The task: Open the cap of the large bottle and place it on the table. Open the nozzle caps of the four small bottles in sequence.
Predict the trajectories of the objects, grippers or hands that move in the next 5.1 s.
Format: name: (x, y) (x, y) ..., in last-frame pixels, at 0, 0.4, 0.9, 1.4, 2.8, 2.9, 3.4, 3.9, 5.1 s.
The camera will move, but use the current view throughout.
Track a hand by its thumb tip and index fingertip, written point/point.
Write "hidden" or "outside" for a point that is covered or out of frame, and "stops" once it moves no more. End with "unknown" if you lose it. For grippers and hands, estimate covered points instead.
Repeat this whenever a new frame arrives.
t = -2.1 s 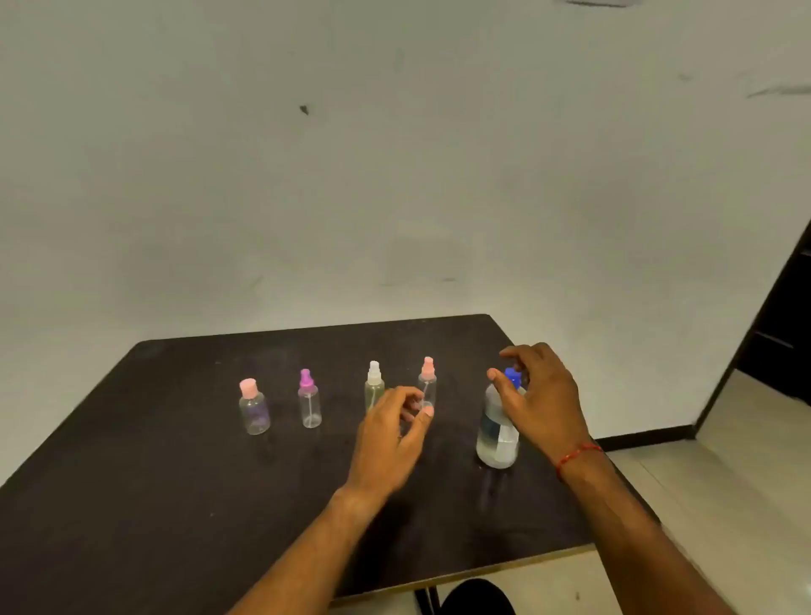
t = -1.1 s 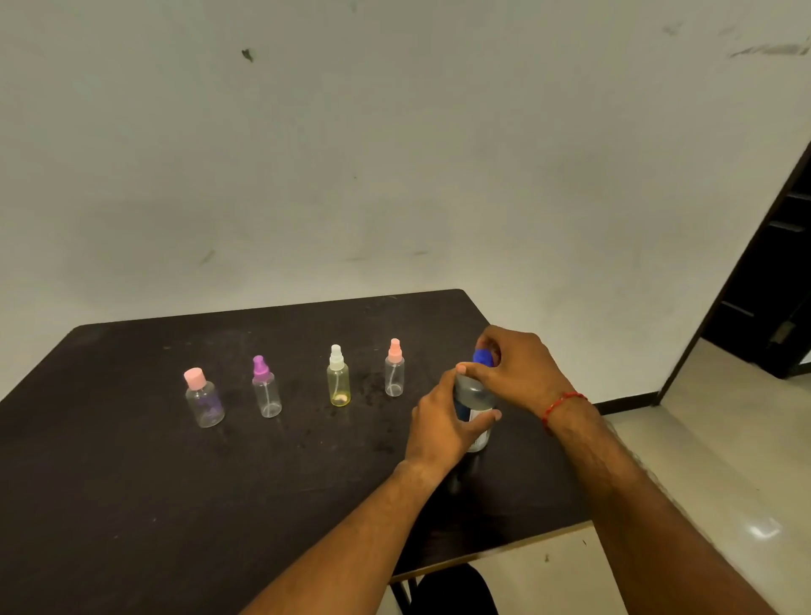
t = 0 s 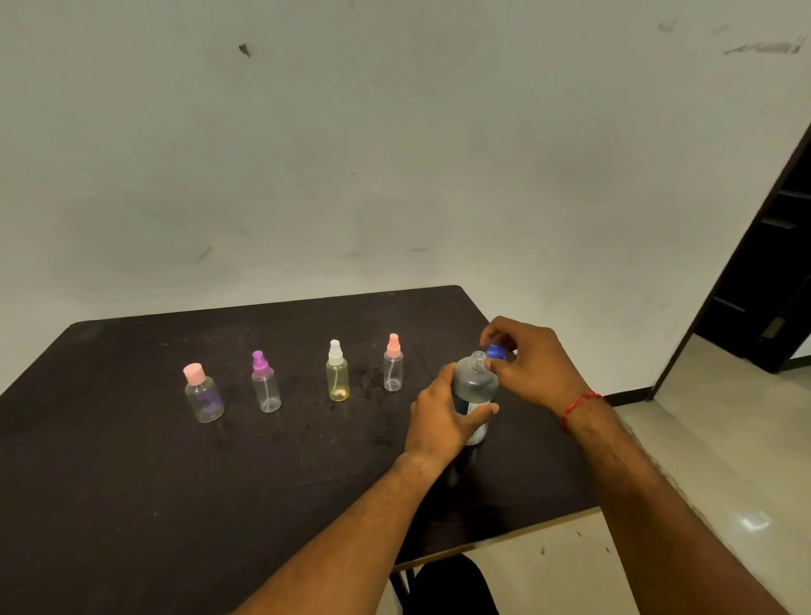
blue screw cap: (497, 353) (507, 427) (502, 456) stops
small slim clear bottle: (393, 372) (393, 372) (393, 372) (393, 372) (369, 374) (370, 376) (370, 378) (374, 379) (381, 377)
pink spray nozzle: (393, 344) (393, 344) (393, 344) (393, 344) (382, 345) (379, 349) (377, 349) (382, 352) (393, 347)
left hand: (499, 405)/(469, 365) (493, 410)/(464, 363) (446, 412)/(417, 374) (379, 403)/(366, 386) (388, 382)/(379, 370) (387, 384)/(379, 370) (387, 385)/(376, 373) (392, 384)/(380, 370) (398, 384)/(387, 368)
right hand: (483, 364)/(483, 348) (501, 436)/(513, 410) (496, 470)/(505, 433) (401, 436)/(405, 415) (365, 353)/(377, 354) (372, 359)/(371, 357) (366, 358)/(371, 352) (381, 364)/(367, 357) (377, 354)/(385, 352)

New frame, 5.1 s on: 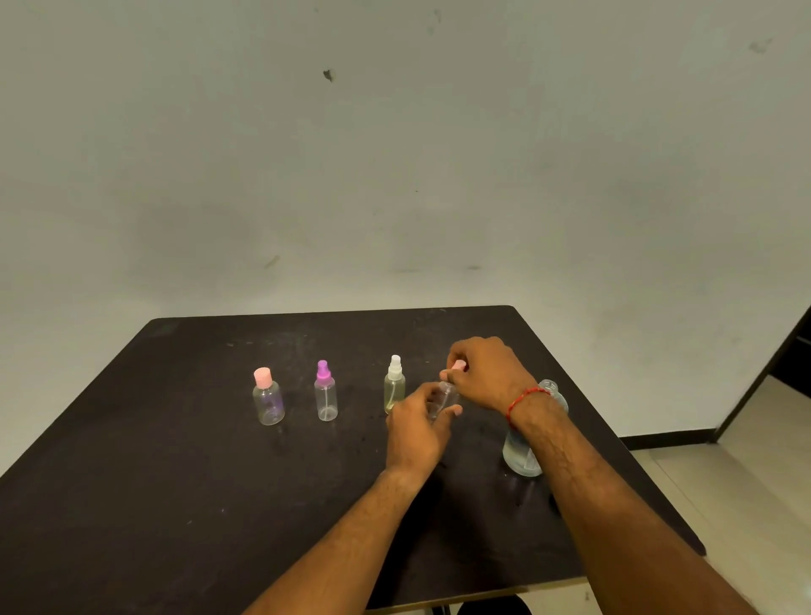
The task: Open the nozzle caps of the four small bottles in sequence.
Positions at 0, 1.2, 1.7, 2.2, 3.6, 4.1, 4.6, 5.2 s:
pink spray nozzle: (457, 368) (460, 415) stops
left hand: (459, 405)/(448, 388) (445, 401)/(444, 387) (444, 404)/(447, 384) (442, 404)/(450, 386) (396, 394)/(394, 377) (400, 381)/(398, 367) (402, 392)/(393, 371) (403, 393)/(396, 369)
right hand: (441, 374)/(449, 372) (458, 410)/(465, 408) (460, 407)/(468, 399) (455, 406)/(466, 397) (390, 371)/(393, 368) (381, 359)/(393, 359) (386, 367)/(391, 369) (381, 366)/(391, 364)

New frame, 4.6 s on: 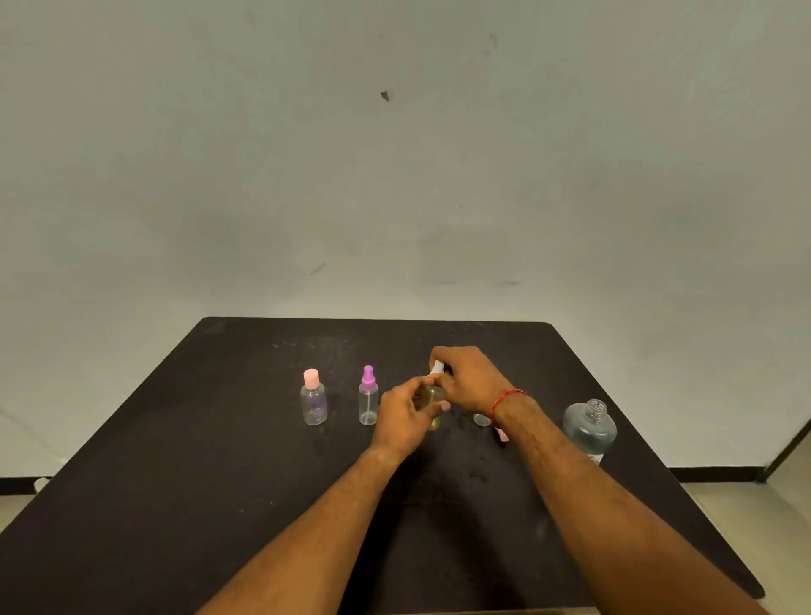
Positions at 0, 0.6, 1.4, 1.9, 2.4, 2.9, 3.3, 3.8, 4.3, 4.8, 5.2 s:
small yellowish bottle: (431, 401) (430, 398) (431, 398) (427, 396) (422, 392) (427, 393) (429, 388) (431, 389) (407, 399) stops
white spray nozzle: (437, 368) (440, 367) (438, 372) (452, 355) (470, 392) (453, 422) (451, 419) (449, 419) (451, 419) (448, 421) (445, 423)
left hand: (445, 403)/(436, 381) (446, 404)/(439, 379) (447, 403)/(439, 381) (439, 403)/(430, 382) (430, 399)/(421, 385) (434, 407)/(425, 383) (437, 407)/(431, 389) (433, 416)/(424, 390) (418, 412)/(403, 391) (373, 407)/(361, 398) (365, 410)/(347, 388)
right hand: (432, 376)/(436, 379) (427, 375)/(436, 373) (433, 390)/(419, 370) (454, 368)/(440, 356) (465, 388)/(473, 389) (456, 417)/(457, 426) (452, 413)/(458, 422) (445, 414)/(454, 422) (446, 414)/(457, 420) (412, 386)/(421, 382) (364, 376)/(381, 371)

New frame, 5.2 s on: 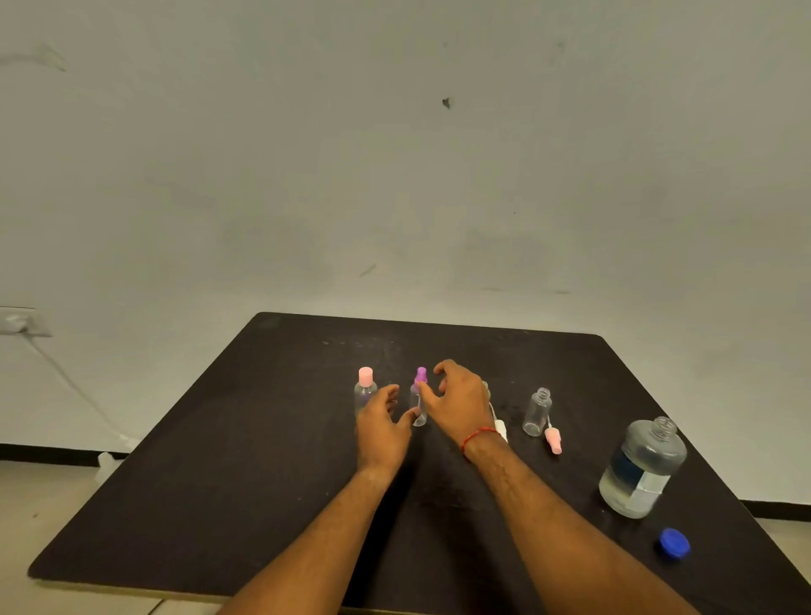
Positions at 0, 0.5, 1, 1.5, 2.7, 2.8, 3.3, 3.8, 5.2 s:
purple spray nozzle: (421, 377) (425, 376) (431, 371) (430, 360) (457, 346) (467, 353) (460, 416) (449, 426) (448, 420)
left hand: (416, 410)/(399, 388) (424, 401)/(425, 392) (437, 398)/(429, 386) (433, 385)/(427, 374) (424, 397)/(412, 377) (423, 398)/(412, 377) (426, 405)/(415, 390) (429, 404)/(419, 388) (420, 408)/(399, 384)
right hand: (418, 377)/(435, 373) (415, 381)/(421, 382) (427, 382)/(427, 381) (418, 373)/(423, 364) (453, 353)/(445, 345) (460, 355)/(456, 348) (459, 417)/(462, 417) (446, 429)/(446, 423) (435, 419)/(442, 408)

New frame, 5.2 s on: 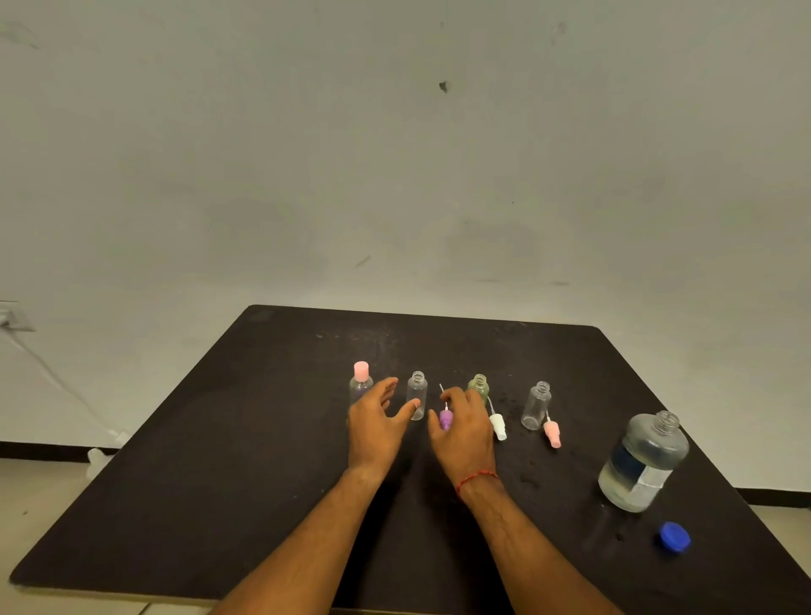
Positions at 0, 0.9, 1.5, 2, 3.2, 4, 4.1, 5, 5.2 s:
pink round cap: (361, 370) (360, 369) (366, 359) (360, 364) (363, 358) (377, 359) (381, 363) (379, 405) (382, 407)
left hand: (417, 403)/(396, 379) (373, 400)/(364, 381) (376, 384)/(369, 373) (370, 387)/(363, 368) (370, 390)/(361, 369) (372, 391)/(358, 365) (370, 389)/(354, 362) (368, 396)/(351, 370) (370, 399)/(355, 373)
right hand: (432, 414)/(440, 403) (356, 370)/(365, 364) (362, 360)/(366, 364) (359, 379)/(342, 364) (357, 366)/(354, 364) (371, 366)/(373, 357) (376, 372)/(374, 358) (379, 401)/(382, 406) (383, 404)/(385, 406)

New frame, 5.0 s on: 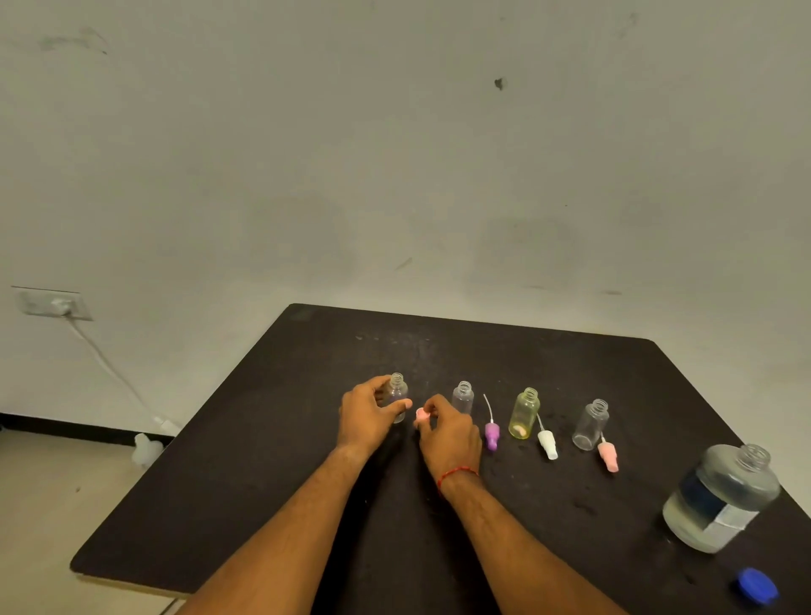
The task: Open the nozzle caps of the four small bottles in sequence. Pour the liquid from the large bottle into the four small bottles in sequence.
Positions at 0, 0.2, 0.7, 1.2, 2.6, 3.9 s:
small slim clear bottle: (590, 425) (590, 425) (590, 425) (590, 425) (590, 425) (607, 404)
left hand: (411, 405)/(393, 377) (413, 408)/(397, 380) (412, 406)/(394, 377) (408, 405)/(380, 371) (588, 448)/(573, 429) (620, 413)/(613, 400)
right hand: (423, 411)/(426, 416) (426, 414)/(429, 416) (428, 412)/(431, 411) (425, 422)/(435, 425) (631, 464)/(642, 458) (677, 485)/(735, 456)

